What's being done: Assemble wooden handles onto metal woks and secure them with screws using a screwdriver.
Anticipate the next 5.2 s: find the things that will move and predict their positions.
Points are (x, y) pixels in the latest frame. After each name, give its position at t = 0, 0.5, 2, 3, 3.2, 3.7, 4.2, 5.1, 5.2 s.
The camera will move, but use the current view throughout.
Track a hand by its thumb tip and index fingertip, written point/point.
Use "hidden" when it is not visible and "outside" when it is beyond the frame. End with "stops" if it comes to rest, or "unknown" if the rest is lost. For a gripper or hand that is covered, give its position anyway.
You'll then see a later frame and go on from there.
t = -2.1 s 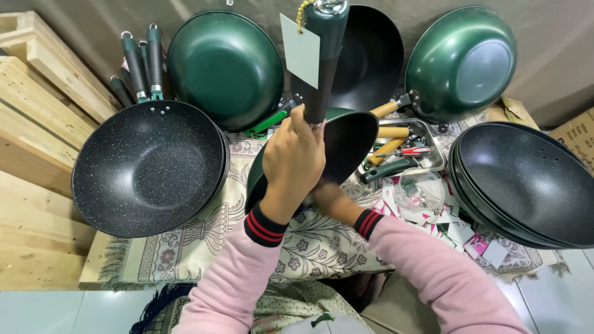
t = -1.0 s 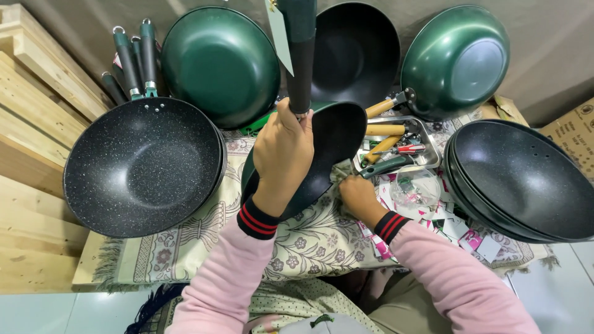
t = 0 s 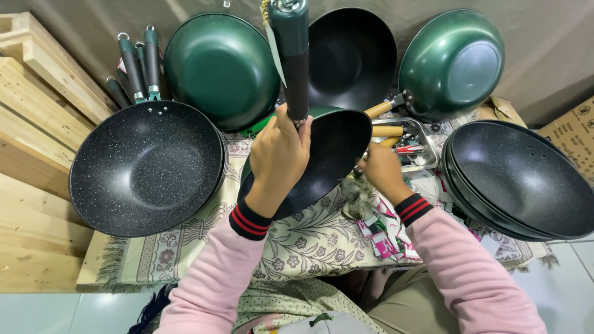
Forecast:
wok with black and green handle: (316, 161) (308, 154) (155, 166) (134, 167) stops
green wok body with black interior: (524, 179) (524, 179) (524, 179) (524, 179) (524, 179) (524, 179) (510, 166) (539, 154) (552, 148)
left hand: (309, 118)/(292, 117) (252, 147)/(245, 133) (105, 208)/(71, 179) (218, 171)/(215, 157) (310, 153)/(316, 144) (431, 157)/(431, 154) (448, 153)/(433, 157) (444, 155)/(432, 157) (446, 155)/(430, 153)
right hand: (357, 162)/(368, 159) (361, 152)/(364, 152) (227, 172)/(229, 148) (343, 180)/(336, 170) (419, 131)/(420, 123) (475, 137)/(487, 136) (561, 207)/(580, 211) outside outside

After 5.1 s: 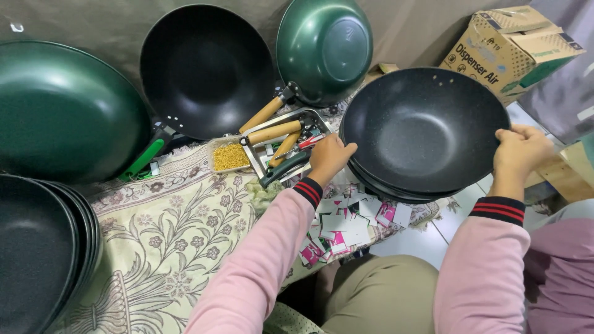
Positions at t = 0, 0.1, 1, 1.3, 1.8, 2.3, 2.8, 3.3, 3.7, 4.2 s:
green wok body with black interior: (425, 131) (433, 124) (247, 192) (213, 236) (207, 250) (212, 257) (203, 265) stops
left hand: (350, 146)/(341, 152) (351, 147)/(338, 147) (165, 170)/(159, 161) (140, 206)/(136, 197) (178, 202)/(161, 186) (221, 195)/(202, 170) (237, 192)/(228, 175) (241, 185)/(231, 176) (246, 185)/(235, 177) (248, 179)/(241, 181)
right hand: (498, 132)/(503, 125) (514, 125)/(525, 114) (327, 159)/(331, 149) (287, 208)/(292, 201) (272, 198)/(280, 197) (271, 189)/(274, 189) (275, 222)/(283, 221) (279, 222)/(285, 215) (282, 228)/(288, 219) (306, 149)/(308, 151)

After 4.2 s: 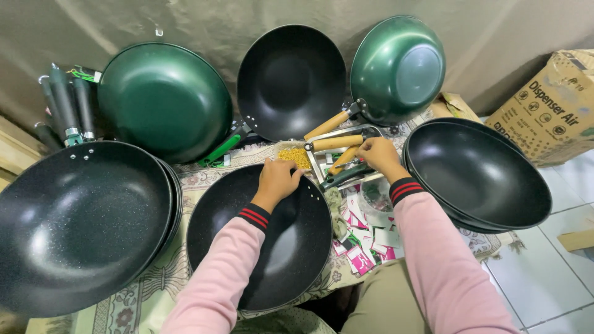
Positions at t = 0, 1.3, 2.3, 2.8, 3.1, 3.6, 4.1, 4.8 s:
green wok body with black interior: (260, 237) (262, 234) (264, 213) (264, 214) (259, 195) (262, 201) (264, 210) (262, 212)
wooden handle with black hanging loop: (337, 143) (354, 100) (369, 111) (381, 107) (386, 105) (389, 101) (344, 134) (313, 144)
left hand: (304, 170)/(297, 171) (320, 156)/(306, 132) (341, 181)/(315, 170) (337, 205)/(319, 177) (305, 192)/(309, 154) (259, 179)/(260, 180) (260, 178)/(262, 190) (261, 181)/(265, 193)
right hand: (359, 152)/(360, 154) (347, 114)/(354, 98) (331, 137)/(342, 125) (342, 130)/(365, 121) (348, 127)/(382, 116) (332, 127)/(346, 107) (295, 176)/(296, 146) (283, 179)/(279, 171)

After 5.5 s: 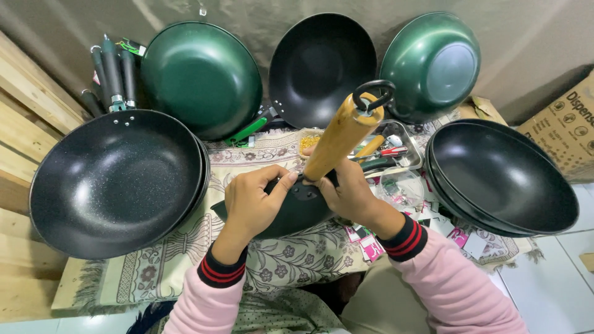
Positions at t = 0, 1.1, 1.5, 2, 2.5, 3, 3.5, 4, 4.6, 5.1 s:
green wok body with black interior: (284, 204) (284, 203) (285, 203) (284, 204) (285, 204) (285, 205) (286, 205) (287, 202) (290, 202) (279, 176)
wooden handle with black hanging loop: (341, 138) (336, 141) (335, 141) (334, 141) (333, 144) (332, 145) (328, 145) (314, 140) (308, 145) (229, 122)
left hand: (291, 174)/(289, 189) (288, 170)/(288, 189) (288, 172)/(287, 191) (288, 173)/(287, 190) (297, 191)/(289, 186) (299, 191)/(290, 187) (300, 190)/(290, 188) (292, 185)/(285, 186) (289, 184)/(279, 198) (263, 170)/(256, 186)
right hand: (309, 170)/(308, 161) (305, 169)/(307, 162) (306, 171)/(307, 159) (305, 173)/(304, 157) (304, 178)/(304, 162) (306, 174)/(305, 158) (307, 174)/(306, 158) (306, 182)/(304, 165) (298, 182)/(299, 160) (383, 143)/(385, 140)

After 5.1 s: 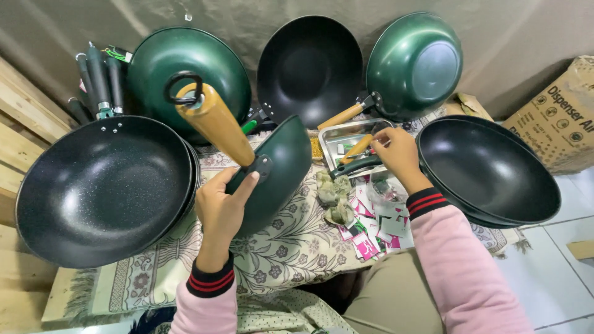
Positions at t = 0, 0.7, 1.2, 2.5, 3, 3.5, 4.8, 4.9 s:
green wok body with black interior: (271, 178) (258, 173) (259, 174) (276, 190) (273, 197) stops
wooden handle with black hanging loop: (219, 126) (175, 121) (181, 117) (232, 150) (244, 161) (247, 164) (229, 163) (229, 160)
left hand: (254, 173)/(248, 189) (238, 170)/(231, 188) (238, 169)/(233, 187) (259, 187)/(254, 206) (258, 192)/(252, 213) (258, 194)/(253, 212) stops
right hand: (373, 143)/(375, 139) (375, 187)/(372, 185) (369, 186)/(370, 185) (330, 137)/(326, 130) (262, 170)/(242, 165) (259, 191)/(245, 190) (256, 183)/(232, 188) (261, 189)/(227, 186)

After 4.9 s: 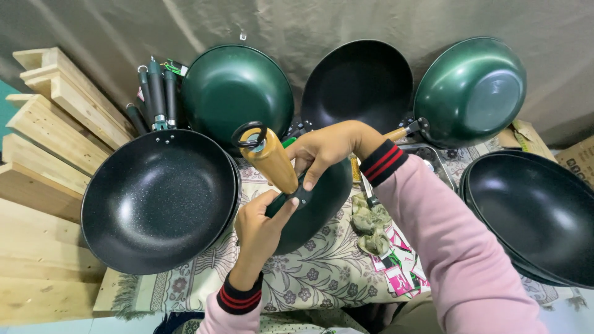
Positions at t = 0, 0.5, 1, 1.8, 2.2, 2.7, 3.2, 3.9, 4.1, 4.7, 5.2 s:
green wok body with black interior: (314, 203) (307, 209) (308, 189) (291, 178) (291, 180) (288, 180) (289, 179) (289, 180) (292, 179) (297, 185) (302, 193)
wooden handle with black hanging loop: (273, 161) (284, 158) (273, 149) (208, 142) (208, 141) (203, 143) (205, 143) (212, 149) (218, 148) (245, 165) (262, 177)
small silver screw: hidden hidden hidden hidden hidden hidden hidden hidden hidden (320, 184) (300, 187)
left hand: (294, 198)/(288, 215) (301, 197)/(296, 206) (303, 182)/(295, 199) (280, 163)/(274, 189) (280, 166)/(273, 190) (275, 166)/(271, 190) (279, 165)/(274, 187) (280, 169)/(276, 190) (280, 171)/(278, 191) (284, 184)/(284, 202) (290, 191)/(291, 206)
right hand: (303, 194)/(270, 187) (307, 186)/(286, 174) (333, 159)/(334, 134) (414, 213)/(412, 211) (413, 217)/(412, 214) (416, 219)/(414, 218) (413, 219)/(414, 215) (415, 217)/(416, 213) (418, 217)/(417, 213) (322, 188)/(319, 186) (305, 187)/(304, 191)

